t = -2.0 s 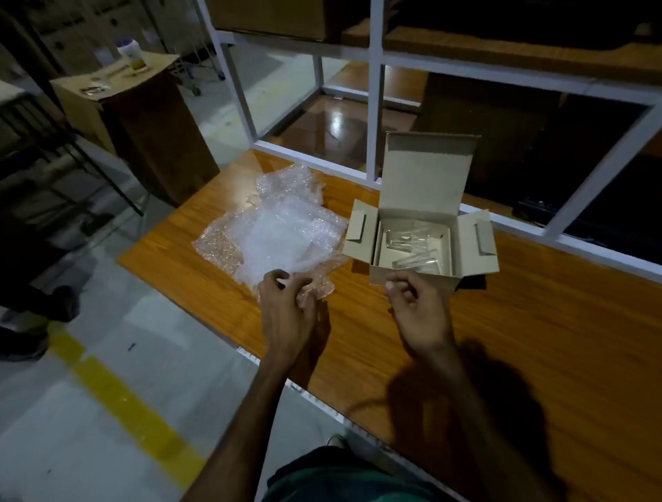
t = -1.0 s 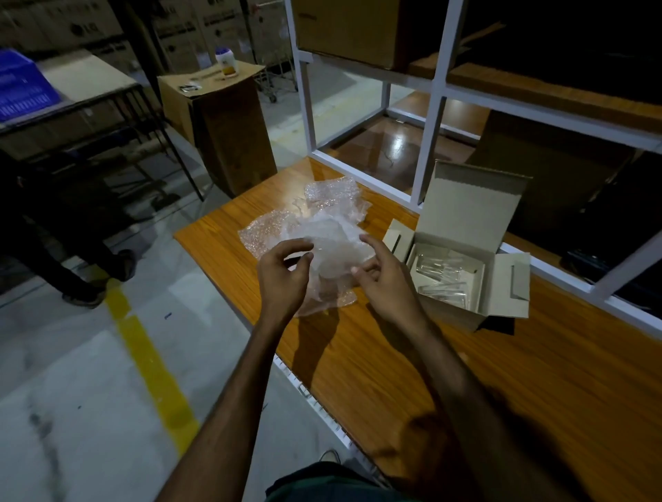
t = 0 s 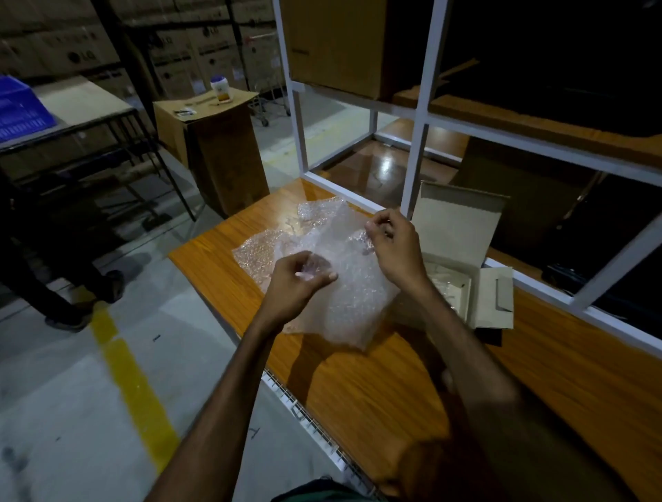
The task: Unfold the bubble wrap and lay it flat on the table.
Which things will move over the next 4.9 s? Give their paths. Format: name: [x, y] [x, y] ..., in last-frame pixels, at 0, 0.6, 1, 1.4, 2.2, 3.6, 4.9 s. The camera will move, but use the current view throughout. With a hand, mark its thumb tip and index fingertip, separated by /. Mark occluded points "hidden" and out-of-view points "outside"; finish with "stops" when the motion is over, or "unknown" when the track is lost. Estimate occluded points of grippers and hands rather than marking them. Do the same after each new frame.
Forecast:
long bubble wrap sheet: [350, 279] [352, 275] [355, 268] [352, 277] [375, 300] [378, 310] [395, 356]
left hand: [333, 270]/[328, 271] [322, 266]/[315, 272] [306, 253]/[308, 253] [301, 246]/[311, 245] [363, 295]/[364, 288] [385, 313]/[386, 302] [403, 344]/[393, 351]
right hand: [368, 222]/[368, 222] [417, 226]/[415, 225] [424, 237]/[420, 237] [425, 261]/[423, 255] [416, 280]/[404, 277] [411, 302]/[399, 298] [432, 355]/[424, 360]

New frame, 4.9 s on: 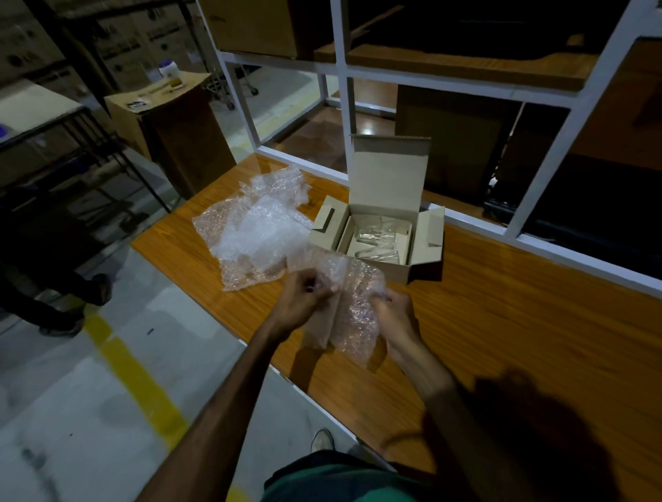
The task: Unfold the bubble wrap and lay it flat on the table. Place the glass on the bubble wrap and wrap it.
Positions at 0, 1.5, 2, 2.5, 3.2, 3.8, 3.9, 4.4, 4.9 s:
long bubble wrap sheet: [344, 303] [373, 329] [366, 327] [373, 329] [362, 328] stops
small clear drinking glass: [376, 255] [376, 255] [376, 255] [376, 255] [373, 254] [373, 248] [374, 247] [348, 268] [333, 306]
left hand: [336, 286]/[329, 294] [385, 339]/[356, 300] [346, 314]/[327, 283] [322, 300]/[302, 273] [313, 308]/[307, 298] [305, 303]/[302, 296] [305, 300]/[302, 294] [293, 298]/[290, 293] [279, 303]/[273, 294]

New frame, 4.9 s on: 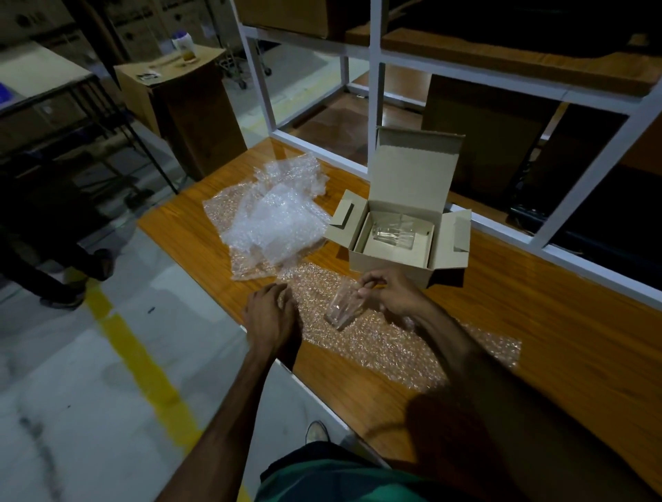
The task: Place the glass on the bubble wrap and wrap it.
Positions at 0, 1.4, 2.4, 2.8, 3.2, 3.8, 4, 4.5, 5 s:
long bubble wrap sheet: [381, 334] [380, 334] [385, 339] [384, 339] [387, 340] [395, 347] [394, 348] [395, 368] [396, 369]
small clear drinking glass: [346, 305] [326, 297] [338, 291] [341, 293] [345, 294] [348, 299] [347, 299] [348, 295] [338, 297]
left hand: [292, 298]/[285, 288] [307, 272]/[309, 281] [336, 291]/[332, 283] [345, 299]/[329, 280] [353, 303]/[335, 284] [353, 309]/[339, 288] [344, 307]/[341, 288] [346, 306]/[344, 283] [343, 313]/[313, 285]
right hand: [364, 293]/[359, 289] [345, 284]/[342, 283] [347, 291]/[349, 282] [370, 285]/[365, 282] [366, 275]/[355, 270] [358, 297]/[346, 277] [360, 300]/[345, 280] [351, 297]/[350, 284] [348, 303]/[346, 283]

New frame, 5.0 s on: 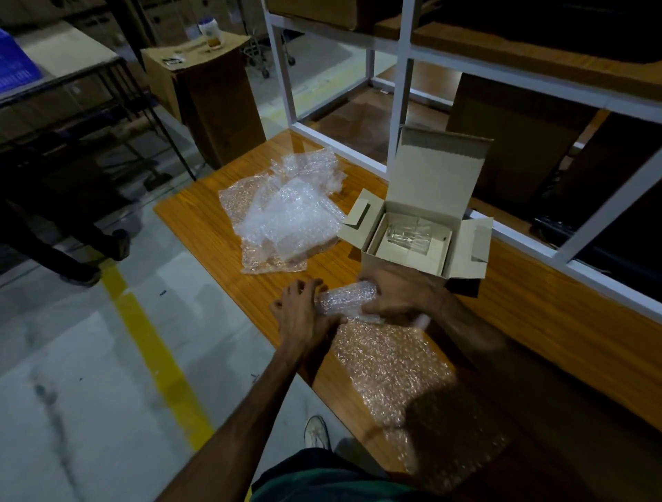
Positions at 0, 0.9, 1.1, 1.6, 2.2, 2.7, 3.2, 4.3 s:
long bubble wrap sheet: [401, 377] [397, 374] [395, 375] [399, 379] [408, 381] [409, 381] [418, 377] [432, 379]
small clear drinking glass: [348, 298] [339, 300] [339, 303] [355, 309] [362, 306] [364, 309] [371, 319] [392, 339]
left hand: [352, 315]/[323, 284] [345, 318]/[308, 282] [345, 319]/[314, 286] [336, 331]/[333, 311] [354, 314]/[341, 298] [354, 320]/[345, 308] [368, 330]/[351, 321] [390, 359]/[372, 334]
right hand: [357, 306]/[356, 285] [353, 303]/[344, 280] [350, 311]/[345, 286] [360, 294]/[353, 296] [363, 312]/[358, 288] [371, 318]/[362, 296] [379, 333]/[368, 300] [398, 350]/[392, 322]

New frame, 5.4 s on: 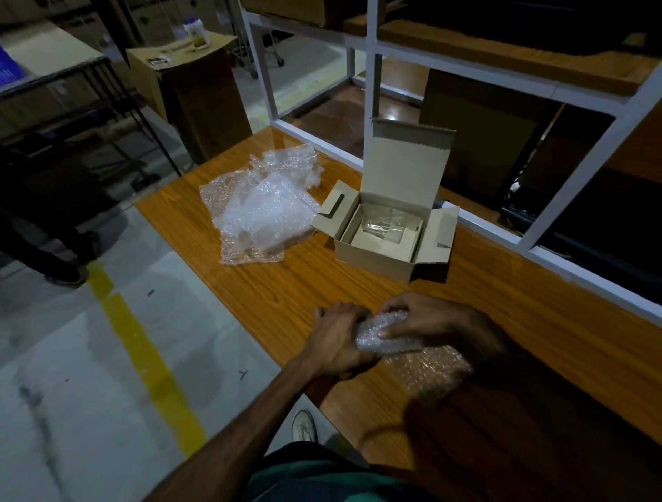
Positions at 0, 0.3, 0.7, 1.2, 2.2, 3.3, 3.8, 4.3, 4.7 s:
long bubble wrap sheet: [412, 355] [411, 352] [411, 346] [386, 299] [374, 285] [379, 285] [377, 287] [382, 285] [388, 287]
small clear drinking glass: [382, 330] [382, 331] [386, 327] [369, 297] [372, 285] [380, 285] [378, 284] [383, 280] [387, 281]
left hand: [386, 347]/[369, 328] [387, 345]/[368, 336] [388, 347]/[372, 324] [374, 302]/[370, 303] [367, 286]/[377, 288] [353, 261]/[364, 266] [349, 259]/[343, 266] [370, 272]/[367, 251] [384, 303]/[375, 246]
right hand: [376, 333]/[375, 319] [383, 342]/[377, 317] [385, 328]/[380, 309] [426, 248]/[397, 264] [375, 269]/[387, 256] [370, 272]/[388, 250] [367, 281]/[376, 259] [367, 277]/[379, 246] [368, 287]/[382, 245]

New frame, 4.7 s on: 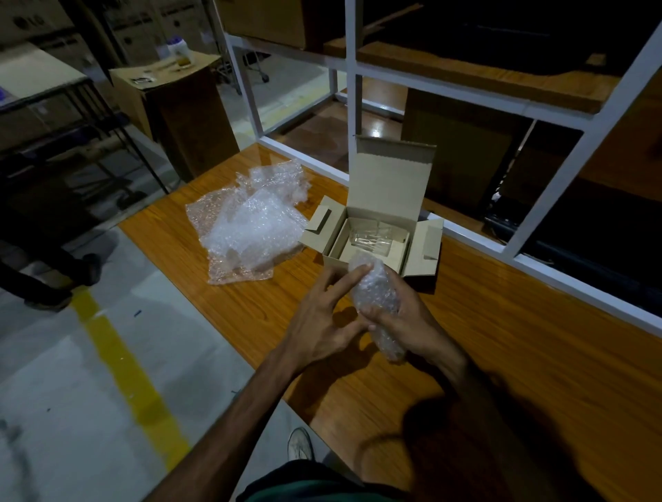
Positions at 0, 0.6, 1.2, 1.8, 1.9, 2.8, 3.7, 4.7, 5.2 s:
long bubble wrap sheet: [378, 302] [372, 309] [367, 305] [359, 295] [360, 295] [364, 282] [362, 291] [371, 270] [372, 269]
small clear drinking glass: [376, 296] [371, 300] [368, 293] [360, 287] [362, 287] [364, 280] [366, 285] [373, 270] [373, 269]
left hand: [374, 319]/[363, 262] [367, 320]/[360, 300] [379, 303]/[361, 253] [361, 293]/[360, 266] [358, 294]/[363, 271] [385, 293]/[360, 238] [350, 269]/[351, 259] [339, 268]/[342, 263] [339, 263]/[331, 266]
right hand: [358, 304]/[370, 260] [348, 311]/[359, 268] [357, 283]/[363, 277] [389, 277]/[381, 266] [384, 283]/[377, 267] [370, 278]/[367, 274] [382, 266]/[378, 265] [404, 252]/[395, 254] [399, 256]/[394, 253]

